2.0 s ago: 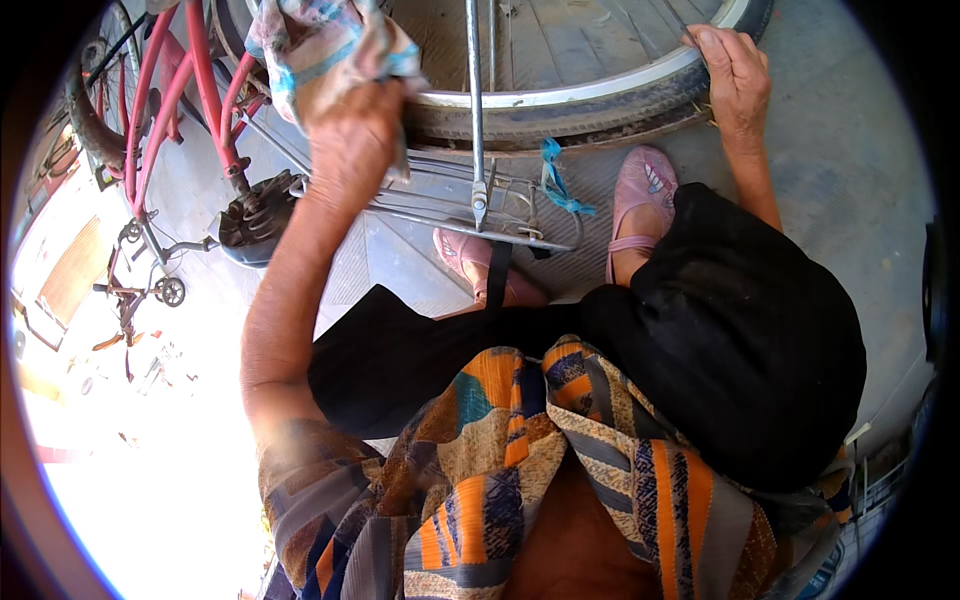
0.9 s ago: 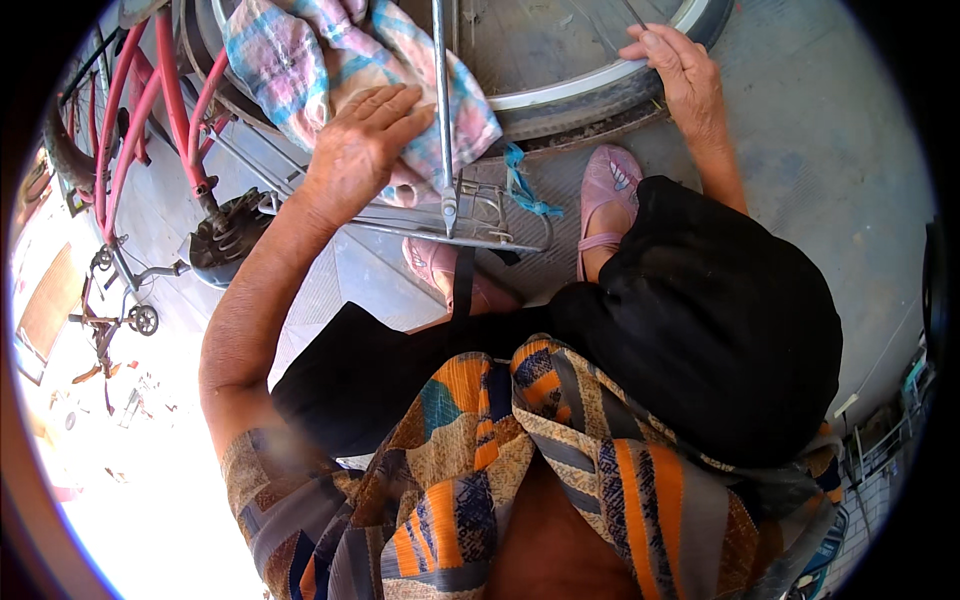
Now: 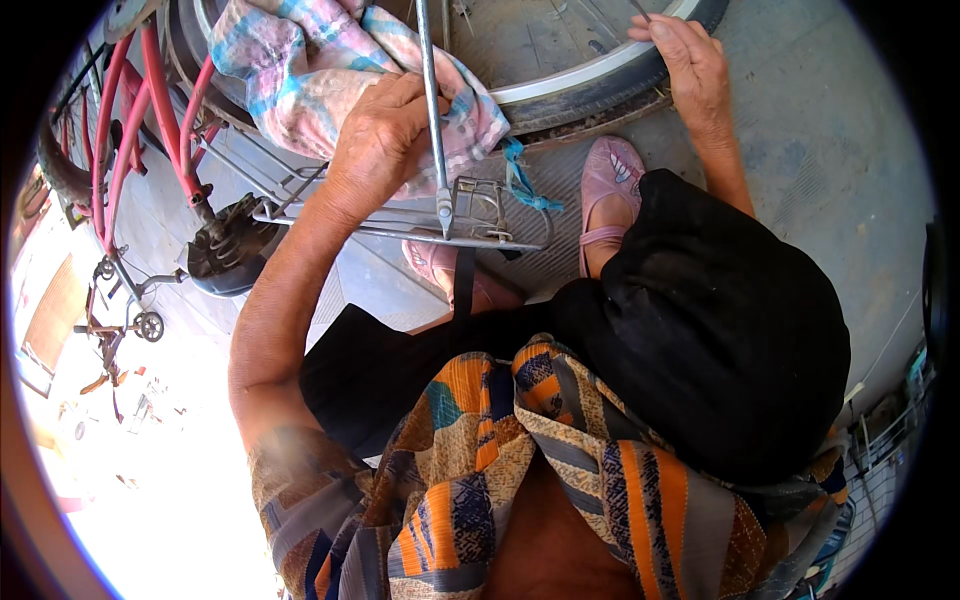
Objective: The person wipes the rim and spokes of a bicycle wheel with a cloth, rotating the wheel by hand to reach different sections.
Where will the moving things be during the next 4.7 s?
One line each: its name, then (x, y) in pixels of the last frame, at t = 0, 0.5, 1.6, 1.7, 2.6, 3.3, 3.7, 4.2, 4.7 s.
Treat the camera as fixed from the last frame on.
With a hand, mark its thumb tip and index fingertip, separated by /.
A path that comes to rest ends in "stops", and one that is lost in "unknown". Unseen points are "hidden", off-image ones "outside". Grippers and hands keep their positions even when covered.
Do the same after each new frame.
pink and blue plaid cloth: (348, 75) (359, 79) (302, 55) (289, 55) (504, 38) (496, 69) (458, 64) (536, 65) (496, 85)
bicycle wheel with silver rim: (480, 37) (482, 33) (472, 39) (466, 41) (355, 72) (402, 31) outside (415, 26) (389, 29)
left hand: (429, 126)/(446, 99) (446, 115)/(450, 95) (360, 111)/(360, 98) (334, 106)/(336, 93) (693, 92)/(703, 56) (370, 138)/(373, 93) (364, 145)/(356, 97) (365, 142)/(374, 96) (311, 131)/(332, 92)
right hand: (657, 28)/(645, 17) (669, 23)/(656, 13) (663, 33)/(665, 29) (657, 37)/(653, 24) (647, 72)/(627, 17) (525, 115)/(514, 73) (445, 129)/(431, 95) (573, 89)/(556, 75) (521, 99)/(513, 90)

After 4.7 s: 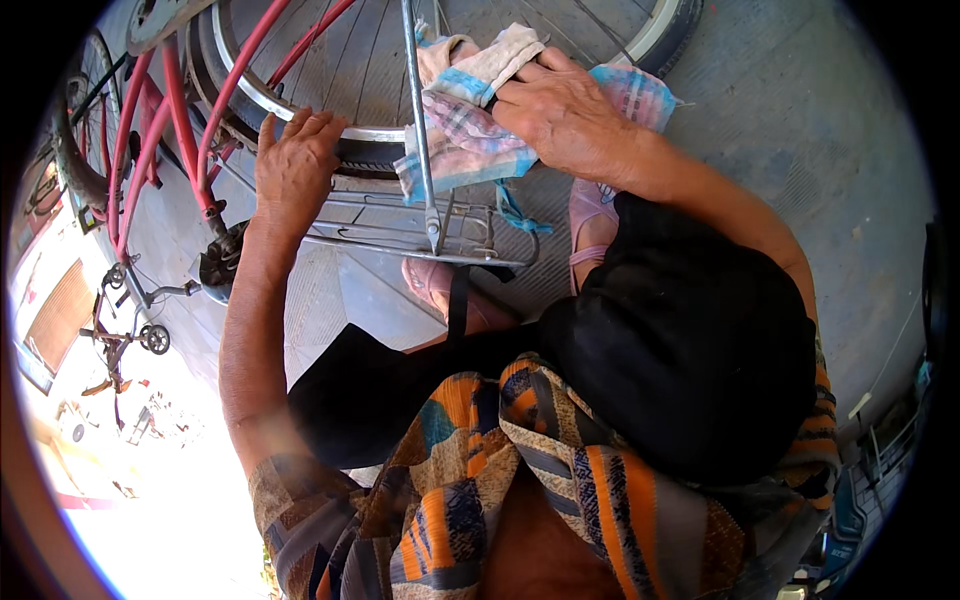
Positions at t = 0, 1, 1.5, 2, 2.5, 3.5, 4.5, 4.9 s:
pink and blue plaid cloth: (487, 112) (492, 109) (465, 110) (461, 90) (490, 106) (516, 94) (471, 96) (628, 82)
bicycle wheel with silver rim: (393, 60) (385, 72) (393, 59) (374, 64) (393, 78) (410, 65) (371, 56) (419, 72)
left hand: (320, 154)/(340, 118) (322, 159)/(348, 111) (348, 169)/(363, 120) (399, 174)/(409, 128) (377, 174)/(390, 121) (353, 169)/(364, 121) (356, 172)/(367, 119) (363, 168)/(372, 115)
right hand: (511, 125)/(503, 117) (520, 126)/(513, 121) (501, 130)/(499, 126) (478, 129)/(472, 123) (537, 120)/(531, 116) (566, 100)/(564, 97) (553, 104)/(549, 100) (743, 45)/(737, 23)

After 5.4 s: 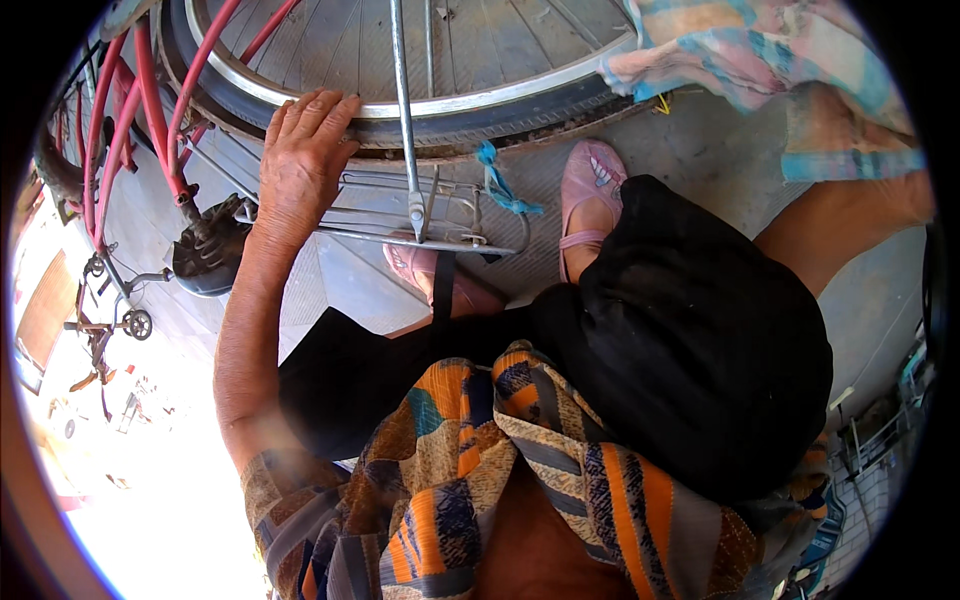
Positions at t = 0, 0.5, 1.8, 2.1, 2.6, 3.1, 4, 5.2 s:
bicycle wheel with silver rim: (427, 52) (434, 52) (416, 29) (406, 14) (405, 34) (384, 42) (375, 38) (373, 34)
left hand: (343, 144)/(352, 99) (340, 144)/(351, 98) (341, 149)/(341, 112) (334, 148)/(337, 111) (343, 149)/(343, 117) (344, 151)/(348, 115) (288, 144)/(297, 107) (344, 153)/(350, 98)

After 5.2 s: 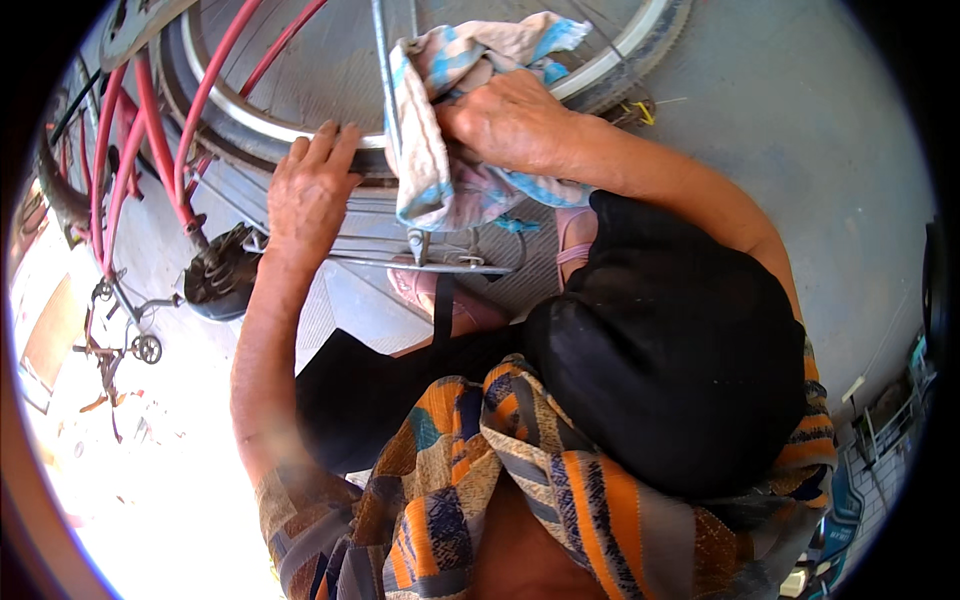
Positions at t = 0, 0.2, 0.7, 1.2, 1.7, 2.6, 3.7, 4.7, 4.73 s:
pink and blue plaid cloth: (458, 90) (462, 123) (432, 118) (489, 111) (439, 119) (465, 119) (500, 109) (436, 139) (432, 143)
bicycle wheel with silver rim: (367, 63) (365, 56) (336, 60) (366, 57) (454, 27) (347, 49) (373, 55) (359, 47) (359, 44)
left hand: (346, 179)/(349, 126) (317, 181)/(325, 129) (366, 176)/(371, 130) (307, 176)/(317, 130) (371, 175)/(371, 138) (380, 175)/(379, 140) (304, 176)/(316, 135) (353, 189)/(330, 151) (349, 189)/(324, 150)
right hand: (465, 132)/(473, 127) (507, 121)/(506, 115) (476, 140)/(478, 131) (561, 102)/(568, 100) (487, 126)/(495, 124) (520, 117)/(521, 112) (581, 105)/(581, 99) (447, 146)/(433, 133) (439, 154)/(424, 140)

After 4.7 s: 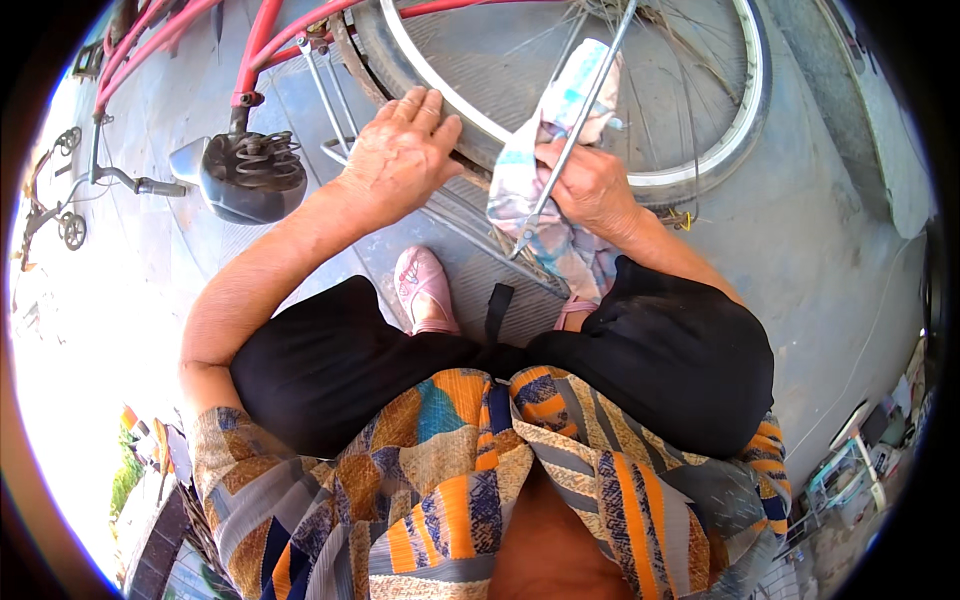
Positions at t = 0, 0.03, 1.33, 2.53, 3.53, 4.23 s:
pink and blue plaid cloth: (543, 165) (542, 166) (601, 170) (587, 155) (570, 150) (591, 160)
bicycle wheel with silver rim: (540, 60) (542, 58) (540, 96) (491, 73) (513, 84) (534, 97)
left hand: (447, 165)/(452, 120) (443, 162)/(448, 116) (430, 166)/(450, 119) (422, 146)/(436, 115) (459, 187)/(490, 153) (464, 181)/(493, 146)
right hand: (546, 175)/(546, 159) (540, 178)/(539, 160) (622, 191)/(619, 190) (618, 200)/(617, 195) (572, 185)/(578, 188) (598, 184)/(600, 186)

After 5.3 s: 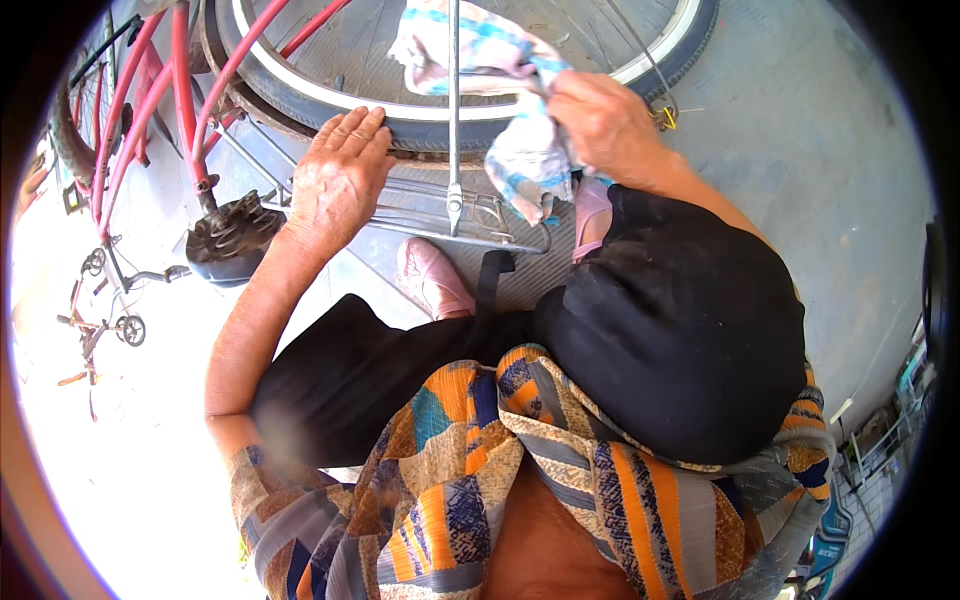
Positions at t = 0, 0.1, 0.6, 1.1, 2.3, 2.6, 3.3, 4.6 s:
pink and blue plaid cloth: (510, 87) (543, 89) (481, 82) (522, 87) (582, 85) (488, 82) (477, 71) (437, 109)
bicycle wheel with silver rim: (390, 60) (412, 63) (383, 55) (439, 51) (449, 54) (415, 55) (411, 45) (366, 36)
left hand: (382, 157)/(383, 128) (376, 156)/(375, 128) (385, 164)/(395, 127) (417, 174)/(431, 132) (391, 168)/(398, 133) (409, 164)/(424, 121) (423, 144)/(417, 102) (333, 125)/(341, 90)
right hand: (559, 114)/(563, 115) (601, 108)/(601, 110) (506, 122)/(511, 121) (534, 123)/(535, 120) (629, 95)/(624, 95) (473, 140)/(464, 133) (452, 136)/(437, 113) (473, 122)/(452, 111)

